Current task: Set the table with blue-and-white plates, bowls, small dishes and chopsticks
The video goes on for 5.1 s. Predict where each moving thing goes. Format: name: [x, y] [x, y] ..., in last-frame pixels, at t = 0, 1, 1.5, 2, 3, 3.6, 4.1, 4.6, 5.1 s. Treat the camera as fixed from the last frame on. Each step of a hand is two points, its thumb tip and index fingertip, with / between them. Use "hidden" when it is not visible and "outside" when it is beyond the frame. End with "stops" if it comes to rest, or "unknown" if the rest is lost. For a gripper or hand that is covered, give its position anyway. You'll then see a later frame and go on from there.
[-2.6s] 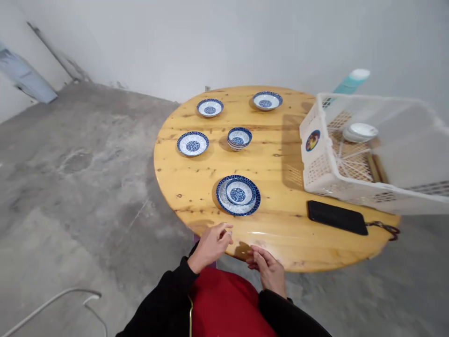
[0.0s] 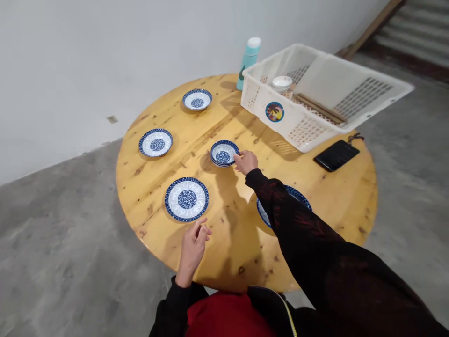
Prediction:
blue-and-white bowl: [224, 154] [226, 150] [195, 186] [188, 199] stops
left hand: [206, 226]/[208, 221] [216, 159]/[213, 148] [175, 191]/[182, 185] [173, 199]/[181, 195] [163, 203]/[170, 197] [149, 236]/[159, 229] [159, 273]/[169, 261] [162, 306]/[173, 291] [121, 279]/[134, 265]
right hand: [234, 156]/[235, 157] [240, 155]/[240, 151] [208, 191]/[209, 188] unknown

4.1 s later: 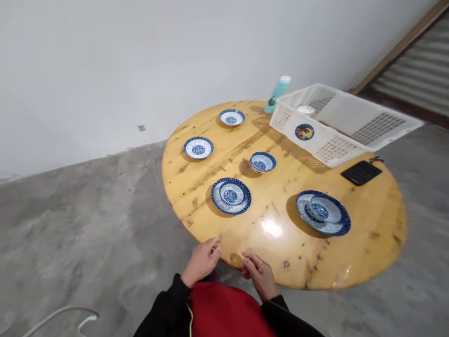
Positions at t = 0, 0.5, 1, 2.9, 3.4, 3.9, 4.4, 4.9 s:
blue-and-white bowl: [262, 162] [262, 162] [262, 162] hidden [235, 149] [202, 144] stops
left hand: [220, 248]/[222, 242] [229, 275]/[231, 267] [186, 248]/[191, 242] [193, 166]/[198, 170] [195, 146]/[201, 149] [195, 134]/[196, 140] [195, 136]/[191, 140] [195, 136]/[192, 140]
right hand: [243, 255]/[241, 254] [239, 271]/[234, 265] [203, 248]/[201, 245] unknown

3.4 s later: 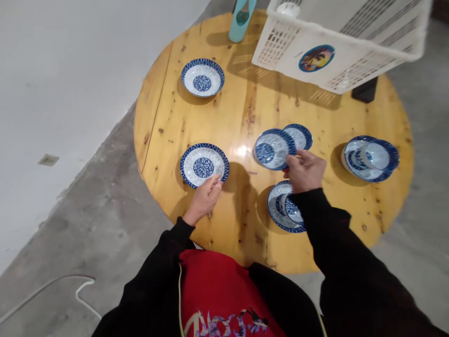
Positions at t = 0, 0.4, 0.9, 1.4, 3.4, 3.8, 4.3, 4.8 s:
blue-and-white bowl: [274, 150] [212, 165] [208, 167] [207, 168] [206, 162] stops
blue-and-white bowl: [298, 138] [298, 138] [298, 138] [298, 138] [293, 142] [256, 207] [241, 223] [248, 215]
left hand: [219, 184]/[222, 177] [195, 160]/[199, 166] [192, 161]/[192, 170] [191, 160]/[193, 169] [218, 207]/[220, 201] [239, 210]/[238, 206] [204, 185]/[200, 189] [197, 168]/[198, 171]
right hand: [285, 157]/[283, 153] [225, 170]/[222, 169] [220, 172]/[222, 169] [220, 174]/[221, 175] [288, 146]/[289, 152] [264, 210]/[263, 213] [247, 226]/[244, 228] [252, 221]/[249, 223]

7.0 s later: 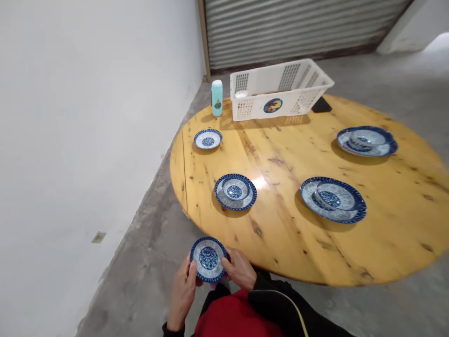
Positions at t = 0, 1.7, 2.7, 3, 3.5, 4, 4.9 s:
blue-and-white bowl: [209, 259] [200, 151] [208, 135] [208, 136] [207, 137] [206, 136] [204, 129]
left hand: [197, 260]/[199, 255] [192, 148]/[191, 153] [203, 132]/[203, 137] [203, 133]/[204, 136] [203, 133]/[206, 136] [203, 131]/[205, 135] [187, 160]/[192, 165]
right hand: [223, 258]/[220, 262] [205, 157]/[206, 162] unknown

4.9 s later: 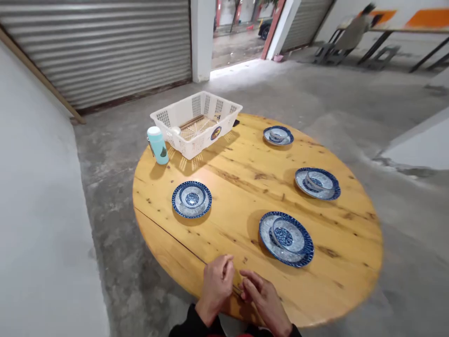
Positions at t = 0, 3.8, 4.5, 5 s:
left hand: [229, 262]/[236, 260] [387, 114]/[382, 117] [345, 95]/[340, 98] [307, 85]/[304, 87]

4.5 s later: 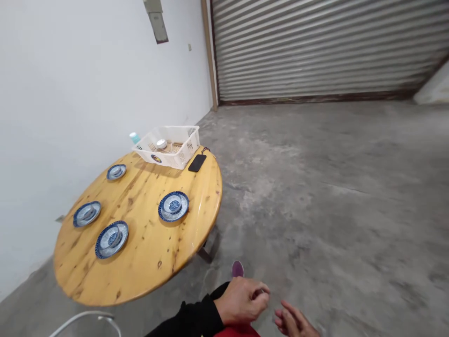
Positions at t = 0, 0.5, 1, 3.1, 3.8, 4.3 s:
stack of small white dishes: [161, 144] [161, 144] [161, 144] [161, 144] [160, 138] [159, 134]
left hand: [263, 299]/[272, 299] [277, 216]/[285, 217] [266, 174]/[271, 175] [161, 142]/[162, 145] unknown

